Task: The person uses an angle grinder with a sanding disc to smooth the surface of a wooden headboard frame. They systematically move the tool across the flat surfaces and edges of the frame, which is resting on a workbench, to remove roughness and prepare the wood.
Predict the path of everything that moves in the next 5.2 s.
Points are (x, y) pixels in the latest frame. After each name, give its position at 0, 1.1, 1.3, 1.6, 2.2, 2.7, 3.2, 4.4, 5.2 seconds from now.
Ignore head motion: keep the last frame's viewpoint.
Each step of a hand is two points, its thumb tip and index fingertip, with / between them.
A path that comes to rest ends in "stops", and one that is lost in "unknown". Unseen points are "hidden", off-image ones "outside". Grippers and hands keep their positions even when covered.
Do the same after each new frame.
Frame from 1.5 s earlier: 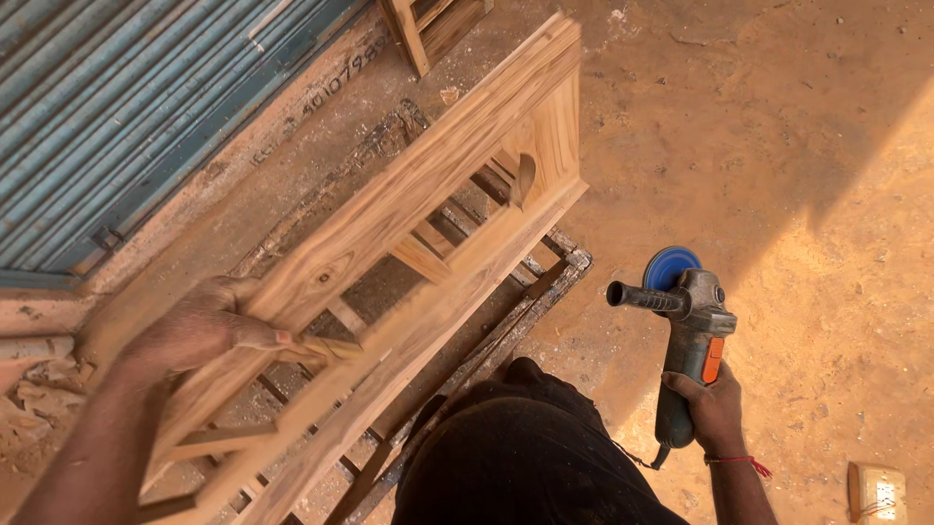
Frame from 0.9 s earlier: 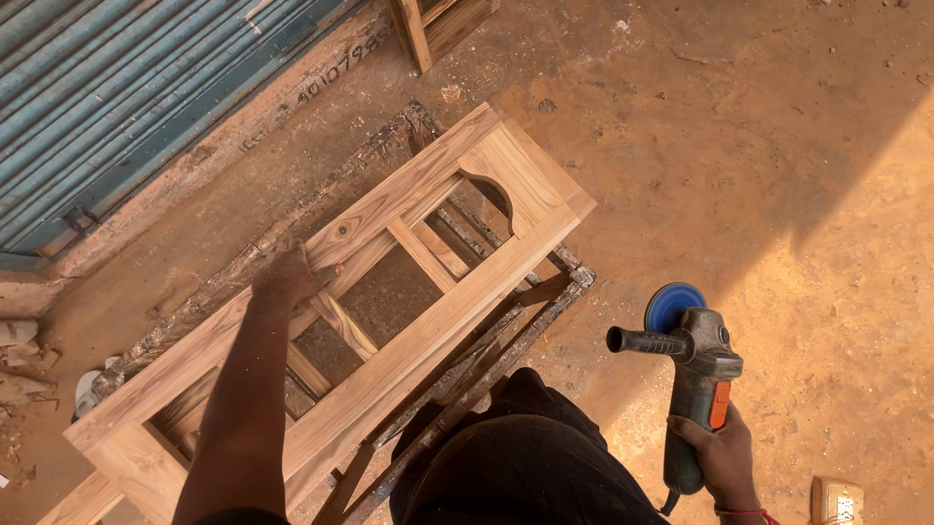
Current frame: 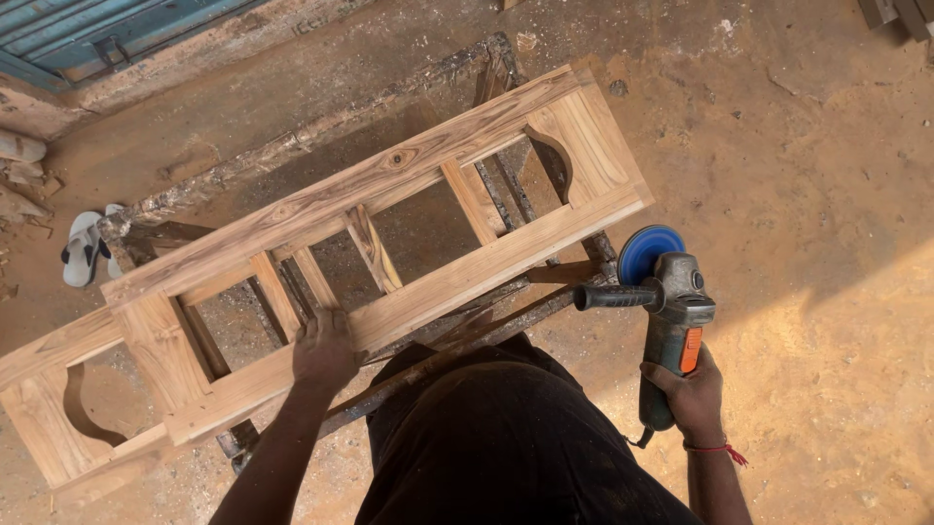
angle grinder with blue sanding disc: (674, 318) (521, 296) (474, 310) (393, 338) (265, 397) (295, 384) (376, 357) (522, 316) (613, 282)
wooden frame with slats and dark knot: (374, 251) (397, 264) stops
left hand: (366, 349)/(336, 306) (480, 333)/(466, 327) (440, 353)/(431, 354) (369, 389)/(367, 388) (255, 444)/(269, 431) (284, 429)/(301, 423) (358, 402)/(370, 401) (493, 353)/(491, 346) (586, 311)/(578, 311)
right hand: (646, 367)/(665, 346) (547, 351)/(553, 299) (508, 364)/(511, 316) (437, 385)/(433, 336) (315, 423)/(302, 371) (345, 410)/(329, 356) (425, 396)/(420, 339) (555, 366)/(555, 315) (641, 334)/(644, 286)

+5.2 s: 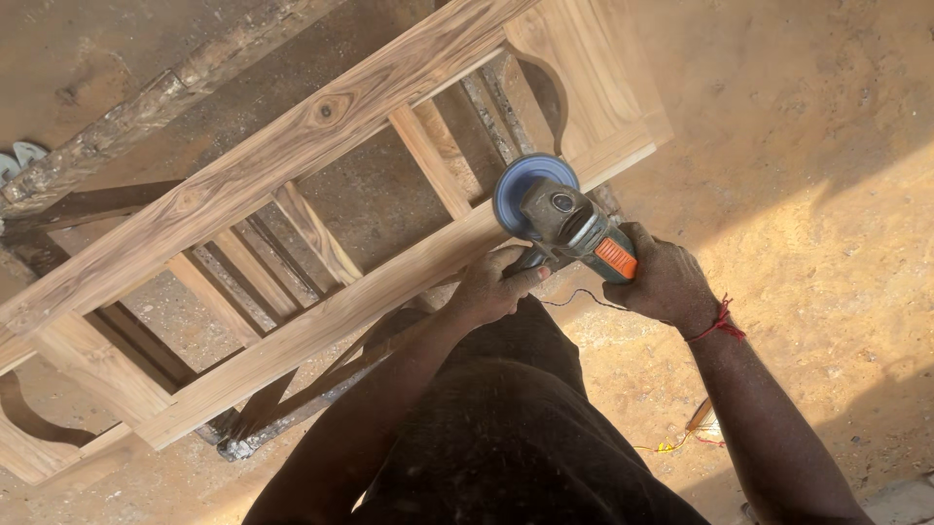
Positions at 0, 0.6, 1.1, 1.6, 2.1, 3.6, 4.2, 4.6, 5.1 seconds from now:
angle grinder with blue sanding disc: (582, 232) (654, 205) (572, 223) (561, 212) (551, 222) (242, 386) (362, 339) (450, 292) (604, 232)
left hand: (547, 271)/(540, 266) (615, 237)/(604, 229) (533, 250)/(523, 243) (522, 231)/(501, 211) (509, 245)/(483, 226) (243, 430)/(250, 409) (342, 383)/(347, 369) (416, 339)/(418, 314) (568, 272)/(563, 258)
right hand: (612, 290)/(619, 233) (660, 270)/(683, 221) (594, 282)/(611, 242) (573, 288)/(597, 243) (565, 298)/(592, 254) (297, 412)/(288, 367) (412, 376)/(403, 318) (494, 339)/(494, 283) (634, 290)/(645, 231)

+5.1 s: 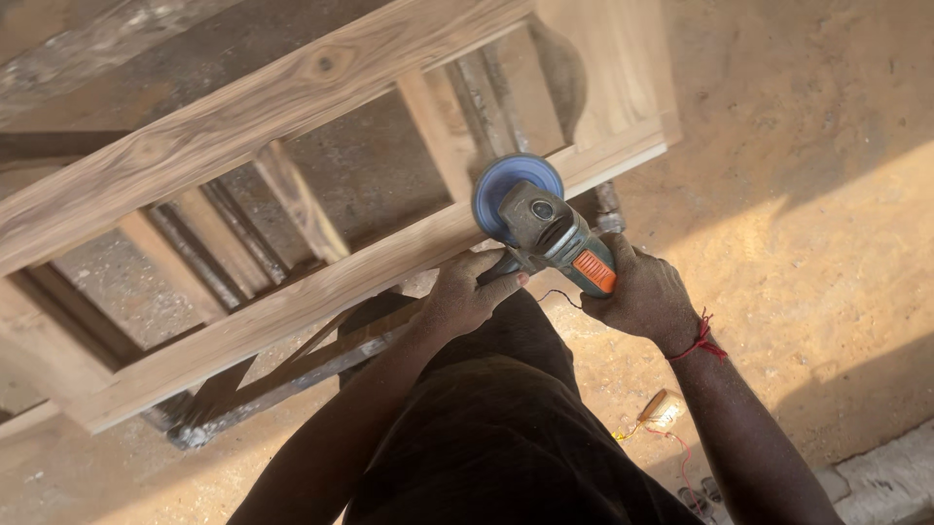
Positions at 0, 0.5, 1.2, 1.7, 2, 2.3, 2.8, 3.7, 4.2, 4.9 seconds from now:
angle grinder with blue sanding disc: (562, 241) (685, 191) (390, 265) (332, 145) (340, 118) (404, 245) (363, 188) (391, 293) (244, 254) (182, 214)
left hand: (526, 279)/(521, 264) (640, 221)/(622, 208) (365, 318)/(366, 301) (309, 203)/(313, 189) (313, 184)/(313, 168) (379, 304)/(371, 276) (338, 246)/(343, 232) (360, 349)/(357, 330) (234, 314)/(240, 294) (176, 277)/(196, 265)
right hand: (587, 299)/(600, 241) (679, 251)/(701, 205) (443, 315)/(434, 249) (385, 214)/(376, 143) (402, 193)/(395, 122) (469, 289)/(465, 235) (432, 238)/(420, 181) (438, 335)/(427, 273) (309, 297)/(297, 236) (266, 254)/(241, 189)

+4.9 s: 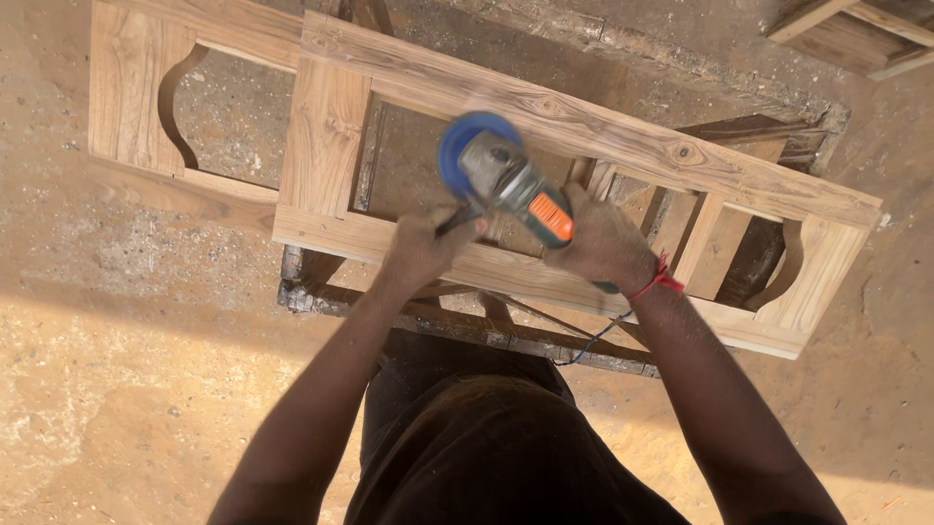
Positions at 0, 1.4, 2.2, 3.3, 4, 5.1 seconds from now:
angle grinder with blue sanding disc: (518, 187) (578, 129) (345, 178) (404, 41) (328, 167) (322, 174)
left hand: (482, 224)/(478, 220) (538, 169)/(526, 160) (320, 231)/(330, 220) (364, 102)/(372, 102) (322, 227)/(327, 217) (306, 229)/(317, 224)
right hand: (551, 259)/(563, 202) (597, 210)/(613, 145) (413, 221)/(401, 163) (460, 166)/(466, 117) (395, 194)/(371, 143) (383, 200)/(365, 150)

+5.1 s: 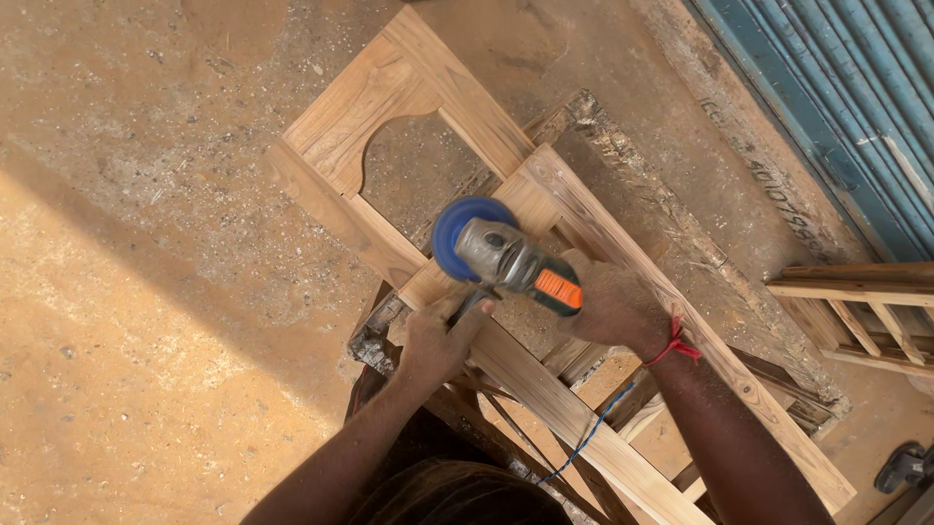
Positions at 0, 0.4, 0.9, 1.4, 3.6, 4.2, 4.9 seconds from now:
angle grinder with blue sanding disc: (520, 267) (608, 219) (629, 266) (683, 353) (573, 261) (595, 302) (664, 379)
left hand: (487, 309)/(480, 297) (567, 246)/(551, 248) (591, 285)/(574, 278) (651, 361)/(633, 349) (517, 278)/(488, 262) (537, 316)/(508, 310) (625, 389)/(596, 370)
right hand: (565, 324)/(564, 270) (620, 293)/(638, 234) (631, 341)/(655, 291) (669, 420)/(699, 378) unknown

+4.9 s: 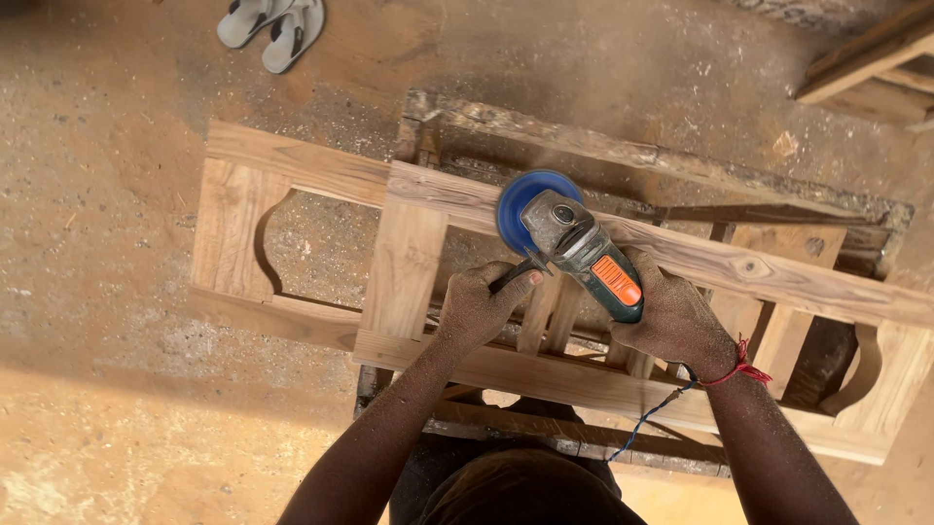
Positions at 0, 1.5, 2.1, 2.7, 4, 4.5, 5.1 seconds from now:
angle grinder with blue sanding disc: (582, 248) (909, 395) (757, 332) (825, 421) (825, 372) (773, 490) (843, 346)
left hand: (537, 278)/(525, 277) (890, 395)/(840, 385) (721, 343)/(696, 340) (812, 423)/(784, 404) (797, 355)/(752, 343) (770, 480)/(725, 456) (814, 337)/(775, 329)
right hand: (615, 330)/(621, 254) (869, 465)/(900, 420) (780, 425)/(800, 366) (807, 489)/(830, 441) (803, 445)/(827, 413) outside/(771, 508) (813, 427)/(836, 402)

